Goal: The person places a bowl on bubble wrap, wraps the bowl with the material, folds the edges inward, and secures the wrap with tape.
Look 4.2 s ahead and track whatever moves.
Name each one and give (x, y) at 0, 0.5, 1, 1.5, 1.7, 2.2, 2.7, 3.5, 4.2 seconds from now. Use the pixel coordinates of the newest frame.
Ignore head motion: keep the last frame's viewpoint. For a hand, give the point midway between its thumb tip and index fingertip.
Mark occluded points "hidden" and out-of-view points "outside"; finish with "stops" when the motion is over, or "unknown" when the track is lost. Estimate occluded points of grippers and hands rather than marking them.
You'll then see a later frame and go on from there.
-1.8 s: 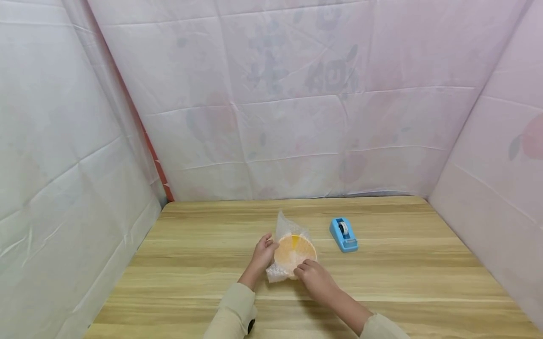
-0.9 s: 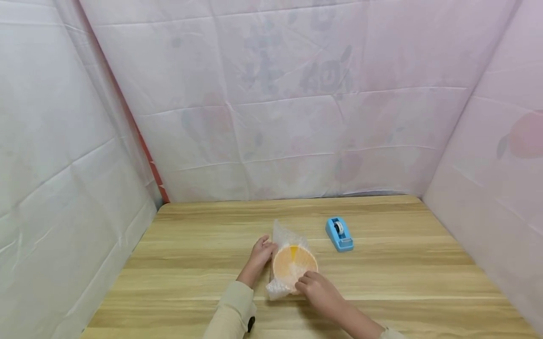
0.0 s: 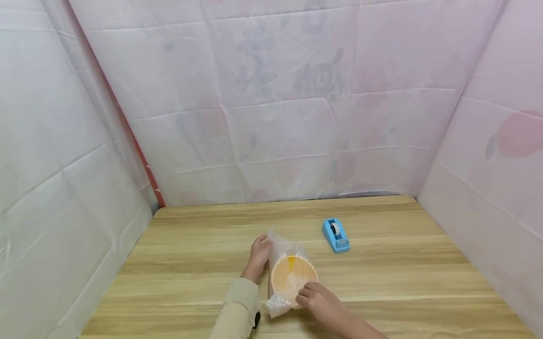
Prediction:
left hand: (277, 241) (278, 238) (279, 240) (283, 235) (286, 238) (290, 242) (298, 255) (303, 282) (299, 286)

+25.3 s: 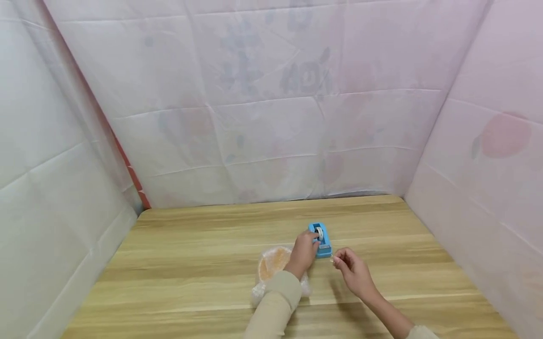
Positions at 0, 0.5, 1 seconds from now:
piece of clear tape: (333, 260) (324, 258) (314, 257)
left hand: (330, 242) (320, 235) (292, 240)
right hand: (345, 262) (334, 261) (324, 260)

